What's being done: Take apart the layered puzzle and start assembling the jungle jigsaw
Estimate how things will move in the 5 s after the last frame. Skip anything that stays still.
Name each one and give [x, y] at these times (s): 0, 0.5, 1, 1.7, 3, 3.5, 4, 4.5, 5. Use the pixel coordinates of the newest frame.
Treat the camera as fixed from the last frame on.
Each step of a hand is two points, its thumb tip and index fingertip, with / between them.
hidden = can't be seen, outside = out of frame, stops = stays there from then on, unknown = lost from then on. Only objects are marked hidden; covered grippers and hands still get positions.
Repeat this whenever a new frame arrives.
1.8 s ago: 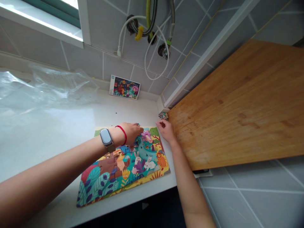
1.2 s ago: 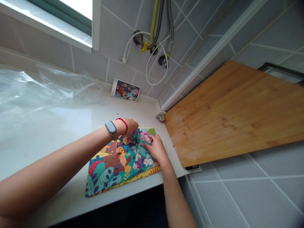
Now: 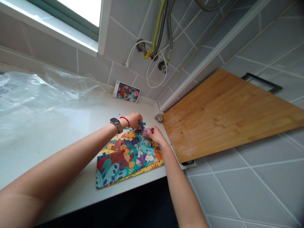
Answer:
pink-topped bunch of puzzle pieces: [148, 132] [150, 126] [153, 126] [151, 127] [155, 126] [154, 126] [154, 126] [156, 127] [153, 127]
teal and navy puzzle piece: [142, 125] [144, 117] [147, 116] [151, 123] hidden hidden hidden hidden hidden
left hand: [139, 128]/[140, 126] [145, 121]/[143, 120] [148, 117]/[146, 118] [152, 120]/[150, 121] [138, 139]/[138, 130] [138, 142]/[140, 133] [139, 143]/[144, 135] [143, 130]/[139, 127] [154, 124]/[148, 128]
right hand: [143, 135]/[149, 131] [147, 125]/[146, 124] [149, 125]/[150, 125] [148, 125]/[145, 126] [152, 125]/[150, 127] [152, 125]/[150, 127] [152, 125]/[150, 127] [156, 124]/[152, 127] [152, 125]/[152, 125]

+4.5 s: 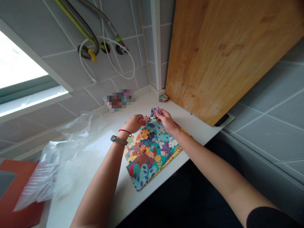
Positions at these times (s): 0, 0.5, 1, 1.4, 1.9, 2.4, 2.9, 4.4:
pink-topped bunch of puzzle pieces: [155, 113] [153, 115] [152, 115] [153, 114] [153, 114] [152, 115] [151, 116] [150, 119]
orange and navy puzzle piece: [145, 133] [145, 133] [146, 132] [146, 132] [146, 131] [144, 127] [145, 116] [144, 116]
left hand: [148, 123]/[144, 123] [152, 112]/[151, 118] [146, 137]/[145, 126] [146, 137]/[145, 131] [146, 137]/[146, 126] [144, 129]/[142, 125] [147, 116]/[143, 115] [144, 120]/[144, 115]
right hand: [154, 111]/[155, 114] [152, 114]/[154, 113] [151, 116]/[153, 112] [153, 114]/[153, 113] [153, 114]/[154, 113] [152, 115]/[151, 114] [149, 117]/[150, 115] [150, 118]/[149, 116]

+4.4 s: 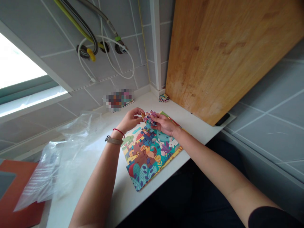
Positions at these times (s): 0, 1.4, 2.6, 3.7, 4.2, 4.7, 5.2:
pink-topped bunch of puzzle pieces: [151, 118] [155, 113] stops
dark blue cluster of puzzle pieces: hidden hidden [147, 127] [144, 124] [147, 127] [135, 111] [144, 112]
left hand: [144, 119]/[145, 115] [156, 145]/[150, 127] [148, 133]/[147, 129] [149, 129]/[146, 127] [150, 135]/[148, 129] [140, 112]/[134, 108] [144, 106]/[145, 108]
right hand: [150, 117]/[149, 116] [154, 111]/[154, 111] [155, 110]/[154, 110] [155, 110]/[155, 111] [155, 110]/[155, 111] [157, 110]/[156, 109] [154, 112]/[154, 111]

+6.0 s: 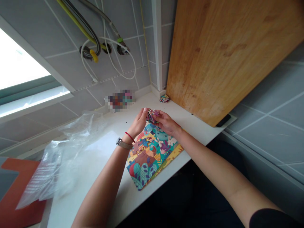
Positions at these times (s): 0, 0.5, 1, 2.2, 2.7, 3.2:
pink-topped bunch of puzzle pieces: [152, 117] [157, 112] [162, 110] [161, 111] [160, 110] [154, 116]
left hand: [147, 108]/[151, 111] [162, 141]/[157, 127] [160, 136]/[158, 130] [163, 137]/[163, 125] [152, 115]/[146, 117] [148, 110]/[149, 115]
right hand: [153, 116]/[153, 112] [157, 111]/[158, 108] [162, 108]/[164, 107] [160, 109]/[162, 108] [161, 108]/[161, 107] [155, 113]/[155, 111]

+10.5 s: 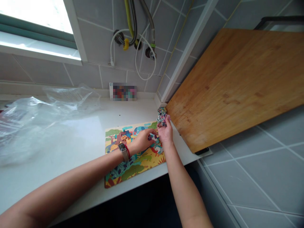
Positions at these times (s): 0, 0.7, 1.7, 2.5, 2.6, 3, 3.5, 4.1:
pink-topped bunch of puzzle pieces: [162, 119] [150, 121] [159, 118] [158, 119] [158, 119] [156, 119] [151, 121] [148, 122]
teal puzzle piece with white rabbit: hidden hidden [158, 149] [149, 129] [149, 126] [145, 119] hidden hidden
left hand: [153, 141]/[156, 135] [148, 114]/[146, 117] [161, 154]/[156, 143] [147, 134]/[149, 125] [148, 131]/[149, 123] [148, 119]/[143, 121] [144, 124]/[144, 124] [125, 143]/[125, 131]
right hand: [166, 117]/[167, 116] [154, 119]/[153, 118] [163, 117]/[163, 117] [163, 117]/[161, 116] [162, 116]/[160, 116] [160, 117]/[160, 116] [155, 118]/[153, 117] [153, 119]/[153, 118]

